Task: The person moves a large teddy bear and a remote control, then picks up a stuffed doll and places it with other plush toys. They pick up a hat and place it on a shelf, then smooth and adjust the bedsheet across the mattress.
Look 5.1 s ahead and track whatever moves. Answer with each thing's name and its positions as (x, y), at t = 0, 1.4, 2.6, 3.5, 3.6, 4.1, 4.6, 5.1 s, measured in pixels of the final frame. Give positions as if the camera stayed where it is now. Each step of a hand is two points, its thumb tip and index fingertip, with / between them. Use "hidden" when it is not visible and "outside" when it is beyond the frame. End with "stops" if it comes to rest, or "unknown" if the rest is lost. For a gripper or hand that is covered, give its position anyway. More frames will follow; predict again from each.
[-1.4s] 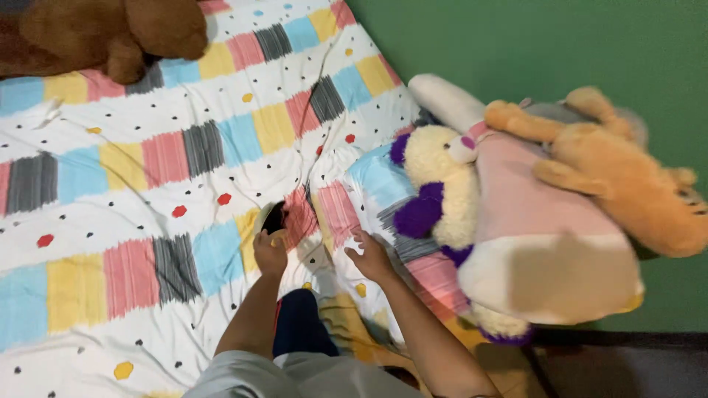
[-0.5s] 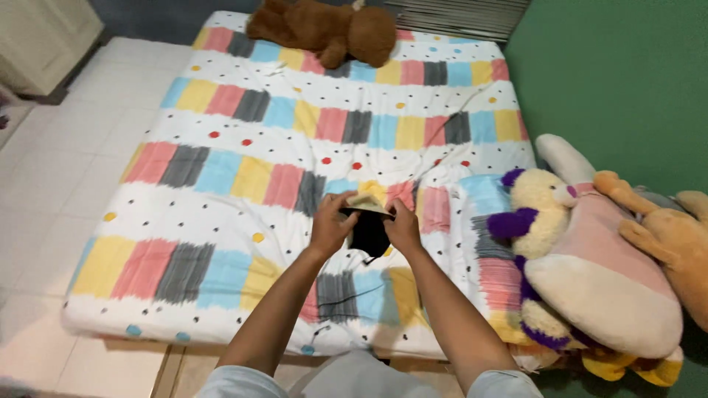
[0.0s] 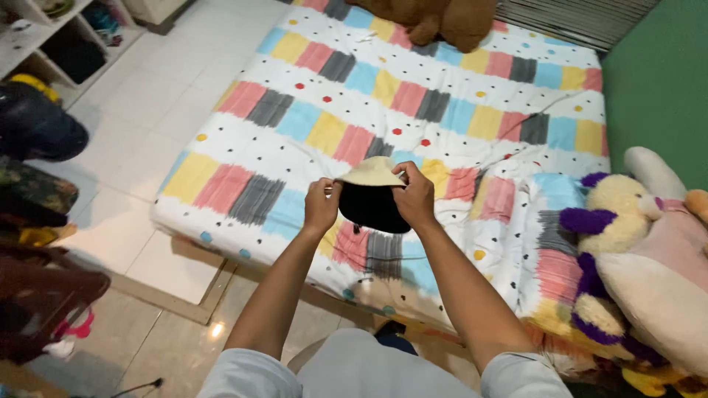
khaki bucket hat with black lining: (372, 193) (324, 219) (225, 272) (118, 272) (109, 263) (65, 191) outside outside
left hand: (338, 183)/(337, 190) (281, 215)/(289, 216) (212, 282)/(182, 265) (62, 276)/(67, 274) (49, 268)/(44, 267) (29, 195)/(10, 183) outside outside
right hand: (391, 181)/(395, 174) (349, 200)/(345, 195) (252, 249)/(242, 228) (137, 213)/(131, 217) (131, 202)/(126, 206) (93, 144)/(97, 151) (10, 98)/(9, 91) outside

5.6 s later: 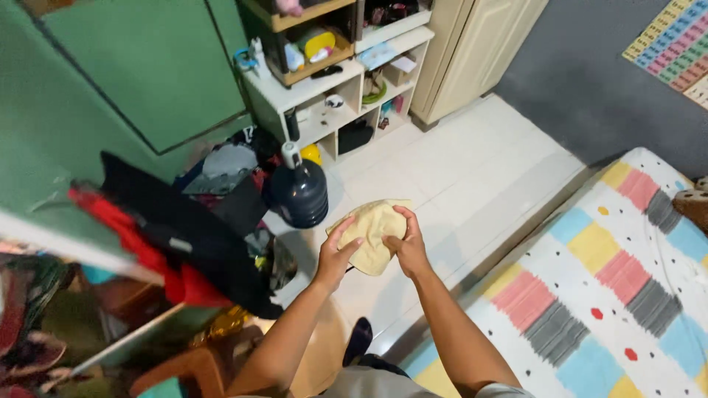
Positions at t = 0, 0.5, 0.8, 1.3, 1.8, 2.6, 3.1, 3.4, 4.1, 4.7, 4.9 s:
khaki bucket hat with black lining: (372, 232) (388, 90) (371, 48) (363, 11) outside outside outside outside outside stops
left hand: (360, 238)/(349, 214) (358, 121)/(345, 134) (355, 68)/(358, 77) (355, 26)/(353, 32) outside/(315, 1) outside outside (309, 2)/outside outside outside outside
right hand: (384, 236)/(398, 208) (404, 119)/(415, 94) (389, 91)/(395, 67) (375, 53)/(367, 40) outside (311, 15)/(303, 11) outside outside outside outside outside

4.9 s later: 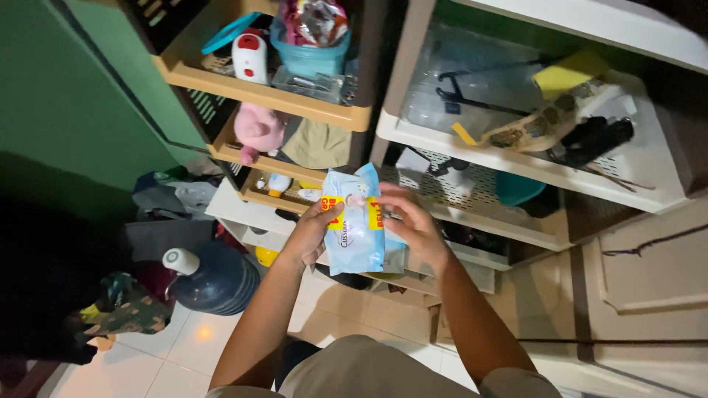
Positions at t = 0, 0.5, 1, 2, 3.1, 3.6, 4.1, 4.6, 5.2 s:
blue wipes pack with yellow label: (354, 219) (350, 206) (306, 82) (215, 40) (199, 29) (149, 80) (149, 80) (149, 80) hidden
thin wooden brush: (608, 179) (608, 179) (608, 179) (608, 179) (608, 179) (608, 179) (608, 179) (608, 179) (597, 94)
left hand: (345, 202)/(350, 200) (349, 220)/(342, 167) (300, 128)/(296, 91) (292, 103)/(285, 63) (270, 106)/(269, 53) (259, 128)/(243, 88) (355, 211)/(357, 198) (422, 195)/(435, 176) (543, 100)/(557, 54)
right hand: (382, 225)/(375, 198) (359, 194)/(368, 166) (339, 75)/(357, 42) (340, 82)/(341, 71) (321, 96)/(334, 74) (324, 175)/(323, 170) (440, 206)/(440, 202) (557, 177)/(564, 164) (606, 134)/(588, 118)

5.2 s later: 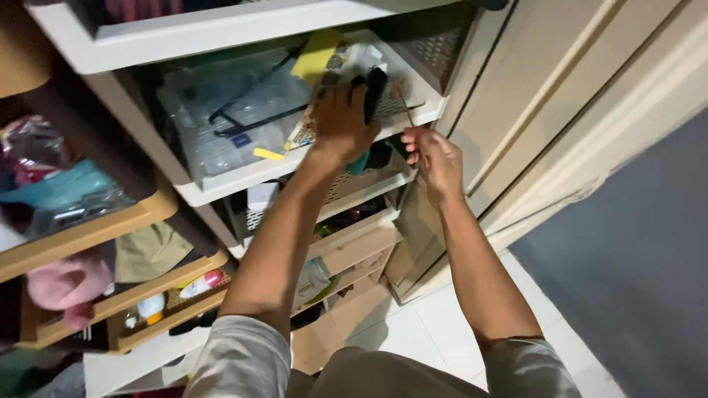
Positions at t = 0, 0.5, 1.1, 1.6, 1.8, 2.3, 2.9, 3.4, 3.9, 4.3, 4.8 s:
pale blue baby wipes pack: (310, 282) (310, 282) (310, 282) (310, 282) (310, 282) (310, 282) (310, 282) (306, 267) (335, 243) (349, 254) (347, 259)
thin wooden brush: (406, 108) (403, 72) (400, 68) hidden hidden hidden hidden hidden hidden hidden hidden
left hand: (374, 124)/(362, 87) (375, 121)/(356, 89) (383, 131)/(376, 97) (376, 131)/(371, 116) (377, 123)/(376, 111) (382, 151)/(386, 142) (325, 309)/(305, 278) (302, 312)/(302, 285) (336, 283)/(338, 266) (349, 287)/(351, 279) (338, 266)/(308, 259)
right hand: (424, 139)/(408, 130) (427, 121)/(420, 110) (428, 105)/(418, 88) (419, 136)/(410, 127) (416, 158)/(411, 149) (415, 178)/(410, 174) (402, 223)/(400, 220) (382, 246)/(378, 242) (366, 253)/(370, 254) (358, 268)/(362, 265) (361, 267)/(365, 265)

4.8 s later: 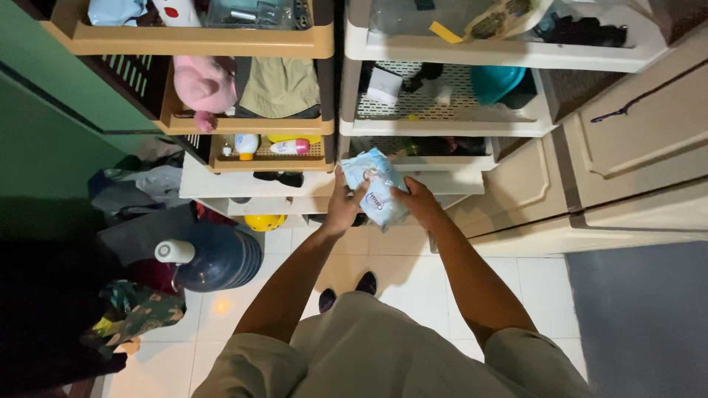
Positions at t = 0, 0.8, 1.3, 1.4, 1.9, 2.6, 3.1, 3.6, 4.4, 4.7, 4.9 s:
pale blue baby wipes pack: (375, 188) (498, 192) outside outside outside outside outside stops
left hand: (366, 183)/(337, 167) (452, 171)/(440, 122) (548, 52)/(553, 9) (542, 16)/outside (514, 18)/outside (506, 41)/(514, 26) (506, 28)/(511, 21) (471, 72)/(487, 53) (385, 210)/(379, 199) (378, 214)/(372, 203) (375, 217)/(367, 207)
right hand: (388, 191)/(392, 190) (465, 173)/(484, 131) (596, 21)/outside outside (542, 22)/outside (508, 64)/(519, 39) (513, 59)/(518, 49) (559, 34)/(555, 23) (461, 188)/(467, 180) (451, 194)/(454, 186) (446, 198)/(447, 190)

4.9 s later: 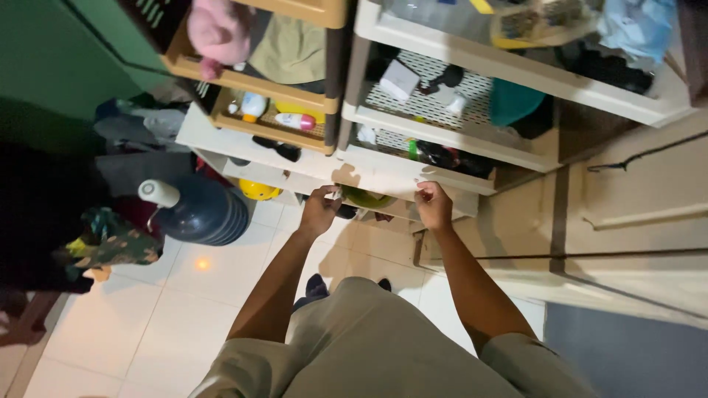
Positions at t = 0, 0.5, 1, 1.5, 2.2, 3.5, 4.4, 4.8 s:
left hand: (340, 199)/(336, 188) (247, 236)/(242, 227) outside outside outside outside outside outside
right hand: (416, 193)/(419, 185) (320, 201)/(320, 195) (174, 308)/(169, 305) outside outside outside outside outside

